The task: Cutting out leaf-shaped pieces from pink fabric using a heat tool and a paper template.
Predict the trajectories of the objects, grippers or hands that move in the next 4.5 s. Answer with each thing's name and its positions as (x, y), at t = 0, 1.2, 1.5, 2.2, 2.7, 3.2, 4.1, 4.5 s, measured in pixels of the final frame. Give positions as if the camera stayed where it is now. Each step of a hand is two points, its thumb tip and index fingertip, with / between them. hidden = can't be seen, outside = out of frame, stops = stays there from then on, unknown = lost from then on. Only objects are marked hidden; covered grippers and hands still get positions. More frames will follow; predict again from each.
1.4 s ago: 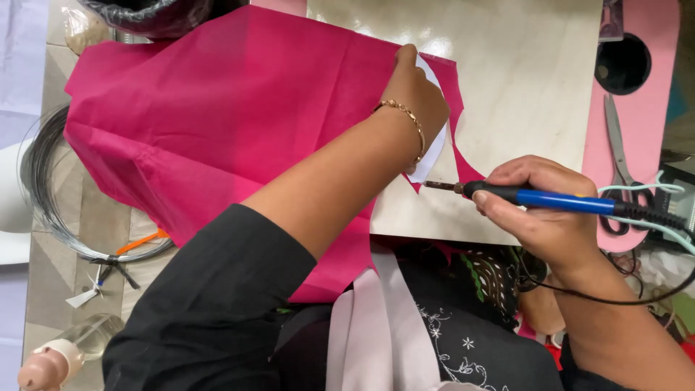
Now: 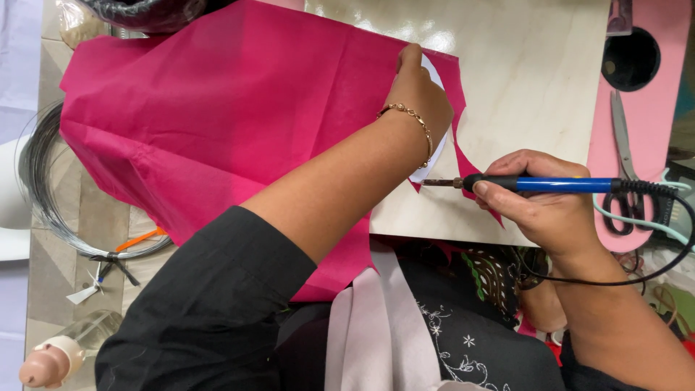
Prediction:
blue soldering iron: (532, 185) (544, 186) (571, 197) (654, 83) (611, 58) stops
left hand: (414, 122)/(406, 131) (411, 137)/(403, 134) (413, 139)/(405, 130) (404, 174)/(419, 86) (402, 174)/(417, 87) (405, 171)/(422, 89) stops
right hand: (478, 186)/(492, 185) (491, 187)/(503, 180) (511, 193)/(528, 187) (678, 53)/(650, 44) (631, 52)/(607, 27) (504, 144)/(506, 126) (412, 218)/(431, 190) (401, 249)/(434, 242)

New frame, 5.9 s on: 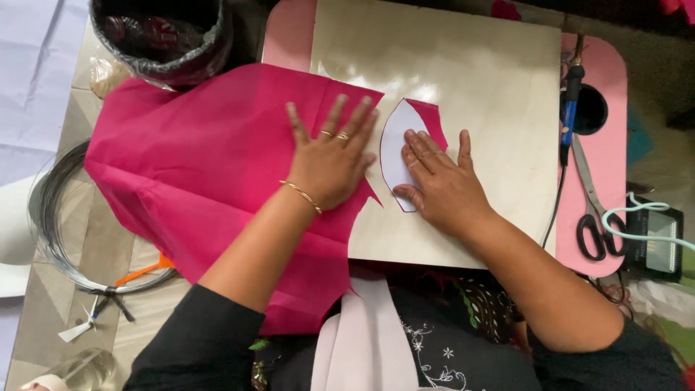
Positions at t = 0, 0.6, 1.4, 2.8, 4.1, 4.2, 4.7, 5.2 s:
white leaf-shaped paper template: (400, 152) (412, 157) (413, 156) (409, 156) (404, 199) (437, 154) outside outside
large pink fabric sheet: (226, 179) (224, 177) (224, 177) (224, 177) (229, 201) (226, 203) (227, 160) (252, 171)
leaf-shaped pink fabric piece: hidden hidden hidden hidden (365, 175) (404, 110) outside hidden
long jagged pink fabric scrap: (437, 133) (438, 181) (451, 179) (458, 183) stops
left hand: (373, 155)/(376, 114) (405, 170)/(407, 130) (404, 169)/(405, 129) (363, 213)/(353, 166) (349, 186)/(351, 181) (363, 197)/(363, 174) (364, 204)/(355, 163) (404, 162)/(374, 124)
right hand: (394, 188)/(402, 149) (435, 126)/(447, 108) (421, 102)/(423, 102) (412, 166)/(432, 122) (408, 199)/(411, 192) (446, 155)/(447, 150) outside outside

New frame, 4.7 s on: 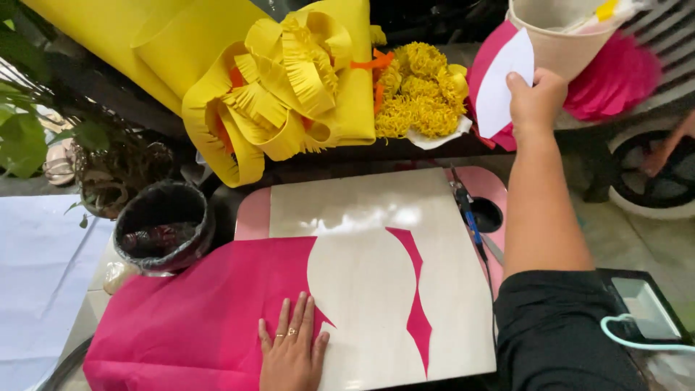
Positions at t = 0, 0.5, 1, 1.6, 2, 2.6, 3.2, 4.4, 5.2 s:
white leaf-shaped paper template: (503, 84) (471, 133) (425, 341) outside outside (404, 299) (354, 312) (353, 298) (352, 301)
large pink fabric sheet: (201, 320) (224, 326) (224, 338) (246, 307) (240, 302) (241, 296) stops
long jagged pink fabric scrap: (418, 291) (418, 291) (426, 278) hidden hidden hidden hidden hidden hidden
left hand: (326, 334)/(310, 299) (350, 288)/(323, 263) (330, 360)/(318, 318) (337, 255)/(321, 226) (358, 291)/(341, 258) (354, 324)/(343, 285) (360, 330)/(339, 287) (384, 341)/(350, 283) (354, 321)/(339, 279)
right hand: (512, 74)/(516, 90) (484, 132)/(487, 149) (417, 326)/(412, 302) outside outside (404, 297)/(417, 270) (387, 312)/(388, 298) (386, 322)/(377, 311) (374, 331)/(373, 318)

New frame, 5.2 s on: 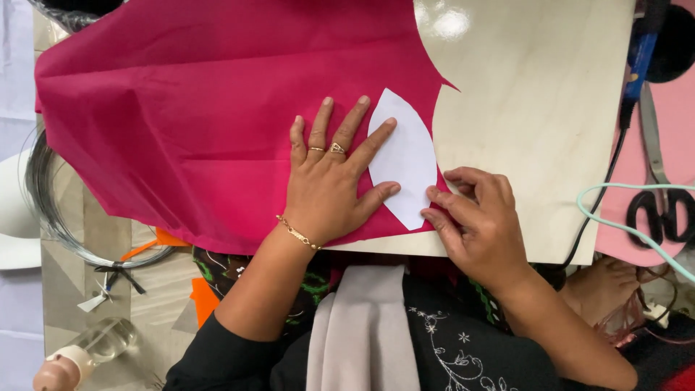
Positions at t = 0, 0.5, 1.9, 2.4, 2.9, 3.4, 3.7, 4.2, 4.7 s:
white leaf-shaped paper template: (403, 159) (402, 161) (408, 168) (410, 167) (410, 166) (410, 167) (410, 167) (410, 169) (411, 178)
left hand: (397, 185)/(391, 122) (387, 181)/(402, 136) (394, 219)/(402, 124) (403, 228)/(400, 124) stops
right hand: (427, 208)/(430, 191) (424, 211)/(428, 196) (420, 216)/(422, 206) (422, 214)/(422, 204) (423, 216)/(423, 203) (422, 218)/(425, 187) (421, 217)/(425, 188) (425, 220)/(426, 192) (576, 140)/(576, 140)

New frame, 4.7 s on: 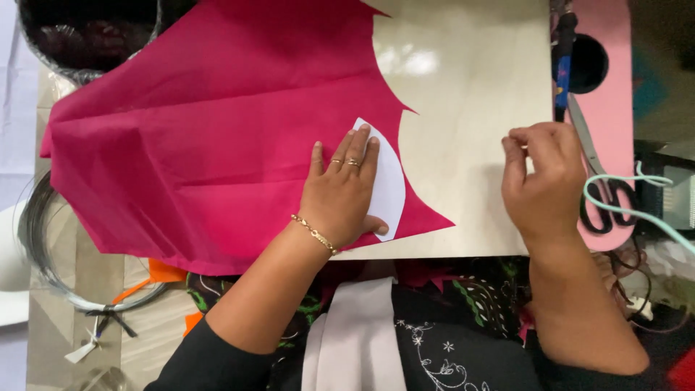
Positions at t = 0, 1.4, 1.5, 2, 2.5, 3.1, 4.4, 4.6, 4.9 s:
blue soldering iron: (564, 65) (548, 153) (531, 174) (487, 176) (453, 166) (443, 163) (451, 163) (455, 167) (457, 168)
right hand: (514, 137)/(514, 137) (528, 203)/(550, 146) (509, 216)/(530, 178) (453, 166)/(478, 156) (413, 158)/(434, 150) (405, 156)/(424, 148) (415, 158)/(432, 151) (420, 160)/(433, 154) (420, 161)/(436, 156)

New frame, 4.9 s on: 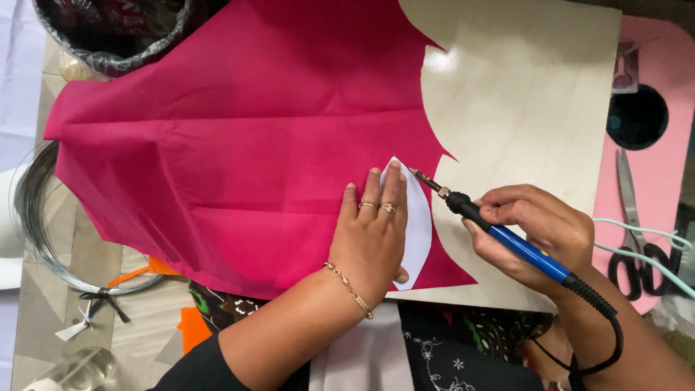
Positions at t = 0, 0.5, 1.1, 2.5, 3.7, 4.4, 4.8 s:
blue soldering iron: (505, 236) (511, 243) (516, 255) (517, 279) (519, 311) (516, 327) (515, 337)
left hand: (402, 280)/(403, 180) (403, 279)/(405, 180) (401, 280)/(412, 188) (398, 273)/(416, 196) (398, 271)/(418, 201) (399, 271)/(421, 208) (399, 271)/(419, 216)
right hand: (464, 220)/(484, 219) (470, 227)/(489, 224) (476, 240)/(495, 237) (481, 261)/(499, 261) (482, 288)/(501, 290) (479, 303)/(499, 305) (477, 311)/(501, 317)

